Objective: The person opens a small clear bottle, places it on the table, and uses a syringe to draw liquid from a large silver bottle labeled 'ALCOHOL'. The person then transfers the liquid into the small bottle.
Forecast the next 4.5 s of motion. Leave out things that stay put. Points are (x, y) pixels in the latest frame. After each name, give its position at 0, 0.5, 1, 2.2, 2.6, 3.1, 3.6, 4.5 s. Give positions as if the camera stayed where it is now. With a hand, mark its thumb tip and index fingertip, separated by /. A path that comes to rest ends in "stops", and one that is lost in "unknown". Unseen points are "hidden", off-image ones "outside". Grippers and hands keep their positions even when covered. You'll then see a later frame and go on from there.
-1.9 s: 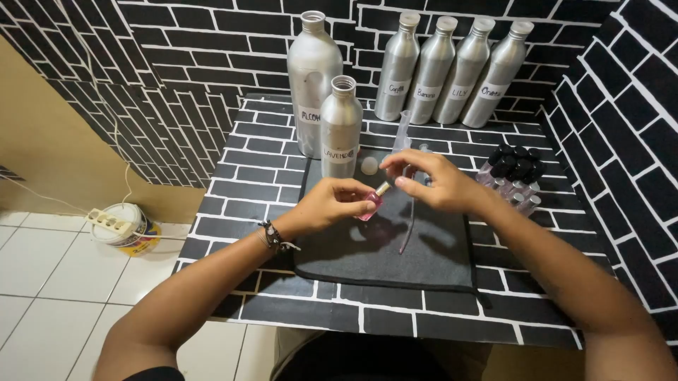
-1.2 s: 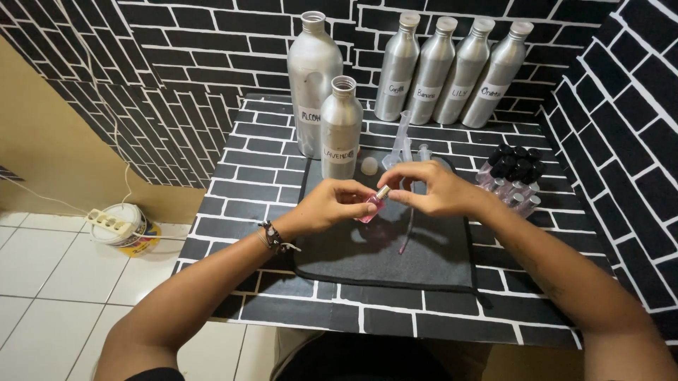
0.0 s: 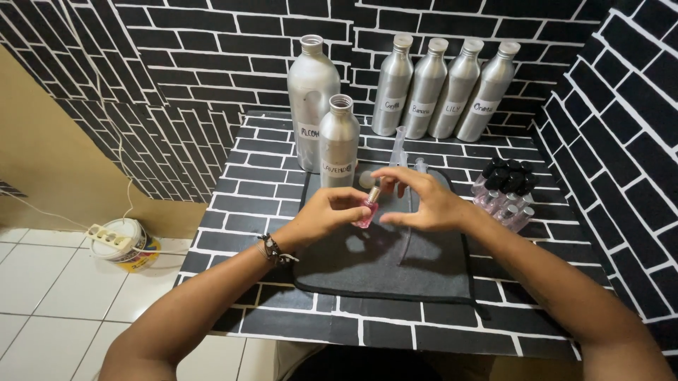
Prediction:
small clear bottle of pink liquid with silver top: (368, 210) (370, 209) (393, 182) (405, 170) (396, 185) (395, 188) (397, 181) (396, 182)
left hand: (374, 214)/(377, 203) (372, 214)/(374, 198) (362, 229)/(375, 218) (364, 246)/(368, 229) stops
right hand: (381, 221)/(374, 175) (371, 228)/(368, 181) (386, 199)/(397, 151) (401, 187)/(417, 140) (398, 198)/(405, 157) (395, 200)/(401, 160) (401, 200)/(400, 152) (401, 200)/(399, 152)

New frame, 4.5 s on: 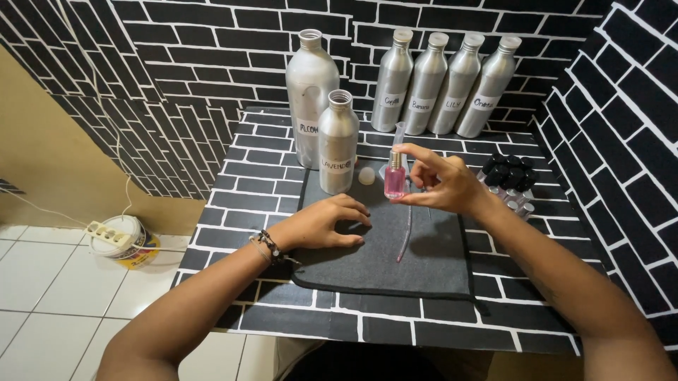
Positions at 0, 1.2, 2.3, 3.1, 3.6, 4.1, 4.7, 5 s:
small clear bottle of pink liquid with silver top: (395, 178) (335, 185) (282, 154) (281, 146) stops
left hand: (364, 242)/(368, 224) (331, 199)/(338, 181) (287, 165)/(279, 149) (286, 161)/(278, 143) (286, 160)/(278, 146) (287, 160)/(279, 145) (288, 160)/(278, 145) (278, 142)/(264, 132)
right hand: (400, 196)/(398, 148) (399, 221)/(393, 208) (403, 225)/(391, 220) stops

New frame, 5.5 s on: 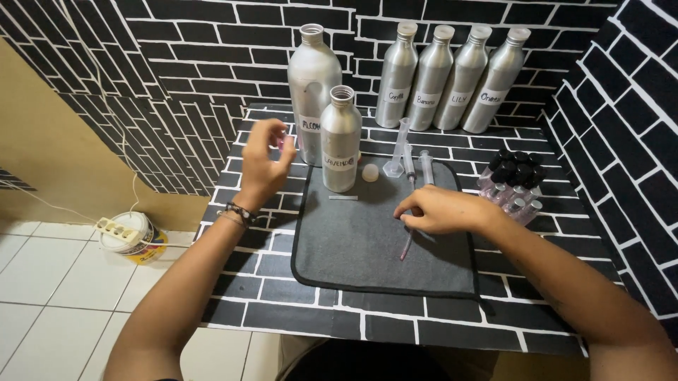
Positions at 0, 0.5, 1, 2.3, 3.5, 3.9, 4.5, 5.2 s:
clear syringe with needle: (427, 170) (427, 170) (428, 173) (420, 197) (407, 205) (407, 205) (425, 186) (435, 171)
thin clear needle cap: (342, 197) (342, 197) (347, 198) (359, 198) (372, 205) (373, 206) (384, 191) (438, 211)
left hand: (291, 136)/(286, 127) (336, 202)/(334, 197) (336, 203)/(338, 197) (348, 204)/(352, 196) (360, 208)/(365, 205) (362, 209)/(365, 210) (354, 207)/(362, 196) (353, 214)/(353, 212)
right hand: (405, 220)/(395, 218) (415, 213)/(399, 212) (445, 184)/(428, 180) (421, 209)/(409, 195) (401, 216)/(409, 207) (400, 217)/(406, 212) (422, 198)/(419, 189) (448, 186)/(426, 182)

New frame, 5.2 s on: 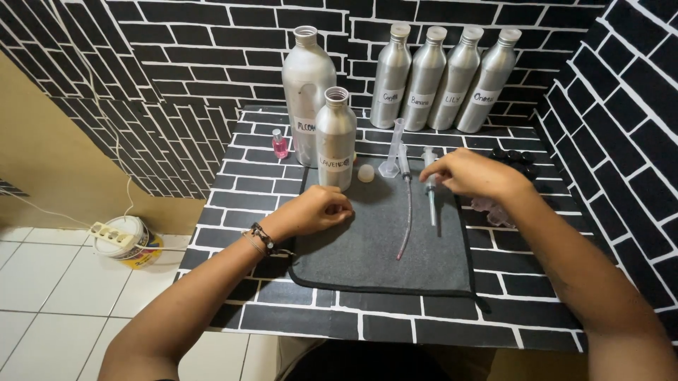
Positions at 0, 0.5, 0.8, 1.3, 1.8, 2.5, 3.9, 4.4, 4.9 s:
translucent white screw cap: (366, 173) (366, 173) (366, 173) (370, 186) (375, 199) (337, 82) (337, 90) stops
left hand: (349, 216)/(349, 214) (347, 216)/(348, 214) (353, 217)/(354, 212) (369, 177)/(371, 171) (378, 213)/(375, 198) (334, 91)/(326, 87) (346, 94)/(354, 78) (347, 90)/(335, 78) (343, 91)/(346, 78)
right hand: (443, 187)/(422, 183) (430, 191)/(426, 189) (429, 193)/(425, 183) (427, 191)/(426, 182) stops

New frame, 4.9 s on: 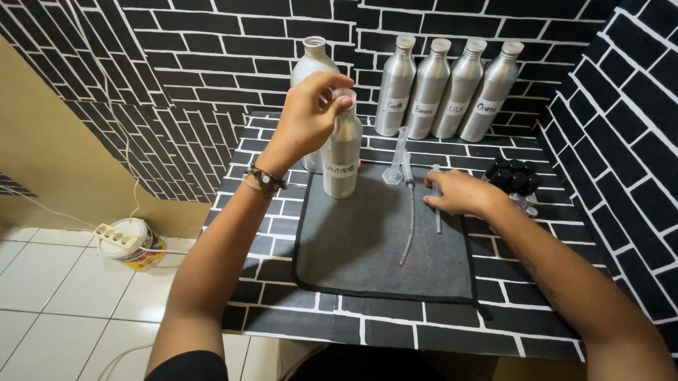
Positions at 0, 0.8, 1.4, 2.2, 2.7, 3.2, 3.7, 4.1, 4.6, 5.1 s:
silver bottle labeled LAVENDER: (341, 150) (341, 150) (341, 150) (341, 150) (341, 150) (343, 146) (372, 114) (378, 102) (374, 103) (372, 101)
translucent white screw cap: (343, 96) (344, 97) (343, 98) (343, 99) (344, 99) (343, 101) (374, 65) (382, 53) stops
left hand: (349, 98)/(353, 86) (347, 98)/(356, 87) (358, 105)/(354, 75) (357, 106)/(348, 79) (355, 105)/(349, 70) (359, 164)/(361, 117) (382, 132)/(391, 82) (379, 115)/(395, 71) (379, 116)/(392, 74) (382, 143)/(390, 99)

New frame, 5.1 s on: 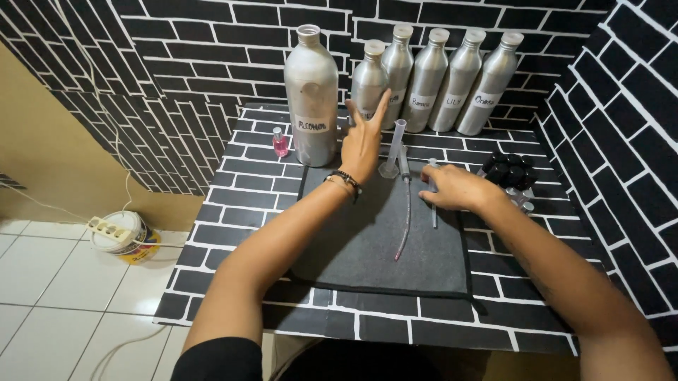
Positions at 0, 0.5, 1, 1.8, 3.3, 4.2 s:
silver bottle labeled LAVENDER: (369, 94) (366, 88) (363, 81) stops
translucent white screw cap: (374, 48) (372, 44) (367, 36) stops
left hand: (378, 137)/(386, 92) (362, 127)/(385, 92) (356, 122)/(374, 82) (365, 127)/(369, 114) (364, 144)/(370, 129) (330, 189)/(331, 185)

